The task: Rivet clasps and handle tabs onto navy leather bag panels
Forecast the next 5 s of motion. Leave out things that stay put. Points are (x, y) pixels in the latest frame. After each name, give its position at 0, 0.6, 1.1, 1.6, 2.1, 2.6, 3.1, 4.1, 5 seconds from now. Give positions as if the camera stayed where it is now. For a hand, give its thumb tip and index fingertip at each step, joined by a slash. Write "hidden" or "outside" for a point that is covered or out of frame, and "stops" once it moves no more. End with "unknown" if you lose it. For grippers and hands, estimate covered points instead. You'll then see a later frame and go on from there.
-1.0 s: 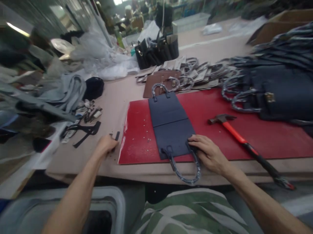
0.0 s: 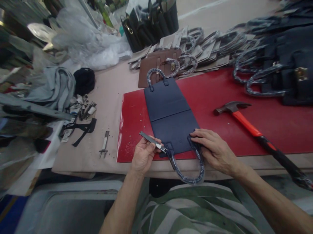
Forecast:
flat dark steel punch: (153, 142) (157, 140) (164, 142) (163, 142) (164, 143) (163, 145) (162, 145) (167, 147) (171, 149)
left hand: (156, 143)/(153, 139) (163, 142)/(160, 139) (170, 144)/(171, 140) (170, 144)/(168, 140) (169, 147)/(168, 143) (169, 147)/(167, 144) (168, 147)/(168, 144) (173, 148)/(175, 147) (174, 150)/(177, 148)
right hand: (202, 146)/(190, 140) (204, 147)/(191, 141) (204, 148)/(190, 140) (205, 148)/(191, 140) (211, 158)/(199, 148) (211, 160)/(199, 150) (212, 163)/(204, 154) (213, 164)/(205, 156) (263, 145)/(265, 138)

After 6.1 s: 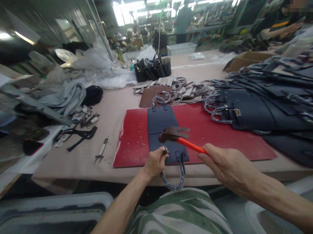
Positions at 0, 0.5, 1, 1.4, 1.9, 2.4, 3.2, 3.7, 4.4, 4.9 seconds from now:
claw hammer with orange and black handle: (205, 151) (203, 158) (189, 145) (189, 145) (188, 145) (189, 146) (192, 143) (220, 152) (212, 150) (184, 145)
flat dark steel punch: (165, 151) (166, 151) (167, 151) (164, 149) (164, 148) (166, 148) (171, 149) (171, 150) (171, 150) (167, 143)
left hand: (166, 154)/(169, 152) (165, 154)/(168, 153) (166, 155)/(169, 152) (165, 154)/(167, 152) (165, 153)/(167, 151) (167, 153)/(169, 150) (170, 153)/(173, 151) (170, 153)/(173, 151) (170, 154)/(173, 152) (167, 146)/(167, 146)
right hand: (201, 154)/(207, 161) (203, 158)/(209, 165) (181, 146)/(186, 147) (181, 148)/(186, 148) (181, 148)/(186, 148) (181, 148)/(185, 148) (188, 141)/(192, 149) (215, 154)/(219, 162) (200, 149)/(204, 157) (178, 147)/(181, 145)

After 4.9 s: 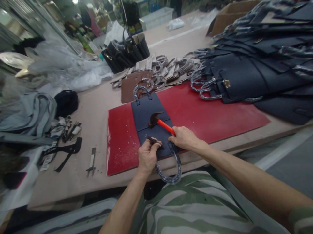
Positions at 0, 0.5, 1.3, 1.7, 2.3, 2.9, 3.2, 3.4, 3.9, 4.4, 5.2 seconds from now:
flat dark steel punch: (154, 140) (129, 147) (99, 155) stops
thin round metal punch: hidden hidden hidden hidden hidden (101, 141) (95, 136) (138, 141) (154, 143) (155, 143) (158, 143)

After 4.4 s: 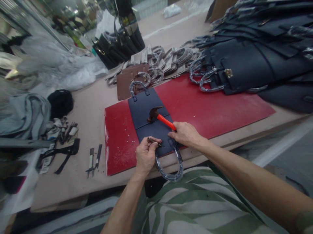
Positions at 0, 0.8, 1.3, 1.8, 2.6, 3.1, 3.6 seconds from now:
claw hammer with orange and black handle: (176, 129) (176, 129) (204, 140) (206, 142) (196, 122) (199, 126) (199, 126)
thin round metal punch: (154, 141) (157, 141) (160, 143) (160, 145) (159, 144) (131, 135) hidden
left hand: (156, 142)/(158, 141) (158, 142)/(160, 142) (160, 145)/(164, 144) (161, 145)/(164, 144) (161, 146)/(164, 144) (130, 135)/(131, 134) unknown
right hand: (170, 133)/(173, 130) (169, 132)/(174, 132) (194, 144)/(204, 149) (196, 148)/(203, 153) (183, 130)/(184, 122) (167, 146)/(166, 131) (168, 145)/(167, 131)

